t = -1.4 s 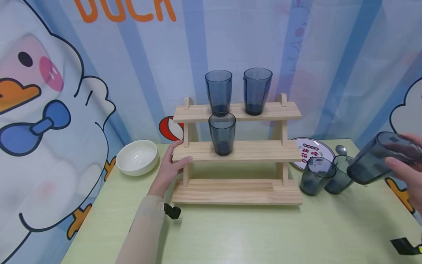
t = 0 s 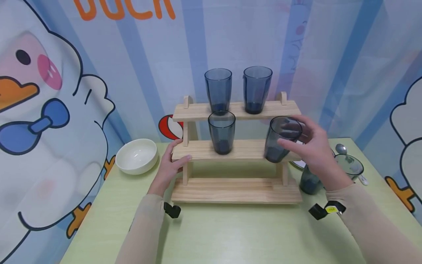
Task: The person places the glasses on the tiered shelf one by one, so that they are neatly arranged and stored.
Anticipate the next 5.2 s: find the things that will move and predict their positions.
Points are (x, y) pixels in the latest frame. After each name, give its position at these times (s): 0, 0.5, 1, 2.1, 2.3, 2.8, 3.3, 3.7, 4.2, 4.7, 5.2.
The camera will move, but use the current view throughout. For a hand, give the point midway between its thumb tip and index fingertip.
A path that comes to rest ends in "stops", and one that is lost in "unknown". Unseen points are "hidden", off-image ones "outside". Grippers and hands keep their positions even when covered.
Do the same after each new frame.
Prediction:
dark blue-gray drinking glass: (282, 139) (266, 135) (260, 134) (256, 133) stops
right hand: (277, 127) (262, 123) (256, 121) (253, 120) (256, 121) (272, 125) (298, 132) (320, 137) (334, 146) (332, 154) (329, 157)

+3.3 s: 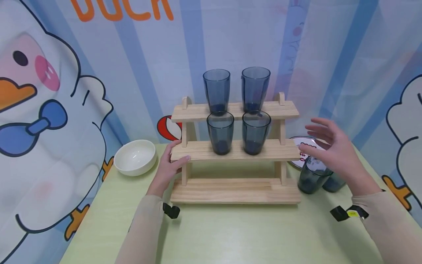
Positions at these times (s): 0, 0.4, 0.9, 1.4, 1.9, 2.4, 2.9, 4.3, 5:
dark green-gray drinking glass: (335, 182) (335, 182) (335, 182) (335, 182) (341, 173) (341, 172) (342, 173) (375, 167) (353, 165)
right hand: (296, 132) (318, 137) (332, 146) (330, 154) (327, 157) (328, 160) (329, 160) (362, 155) (341, 153)

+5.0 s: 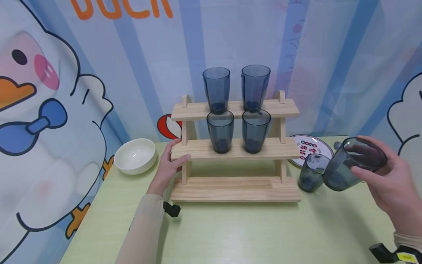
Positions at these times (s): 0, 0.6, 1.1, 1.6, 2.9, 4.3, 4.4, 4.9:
dark green-gray drinking glass: (353, 164) (300, 168) (263, 173) (240, 172) (224, 174) stops
right hand: (341, 151) (291, 156) (256, 162) (235, 163) (220, 165) (256, 166) (263, 164) (297, 155)

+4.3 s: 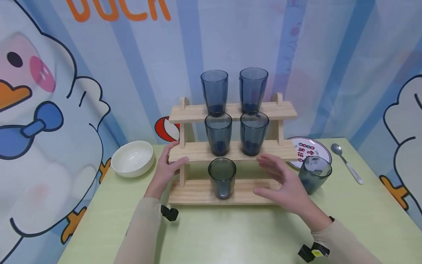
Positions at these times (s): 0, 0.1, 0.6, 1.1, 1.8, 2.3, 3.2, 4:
dark green-gray drinking glass: (314, 174) (314, 174) (314, 174) (314, 174) (314, 175) (314, 175) (322, 177) (319, 178)
right hand: (254, 168) (261, 166) (295, 157) (306, 157) (305, 162) (305, 162) (313, 162) (309, 162)

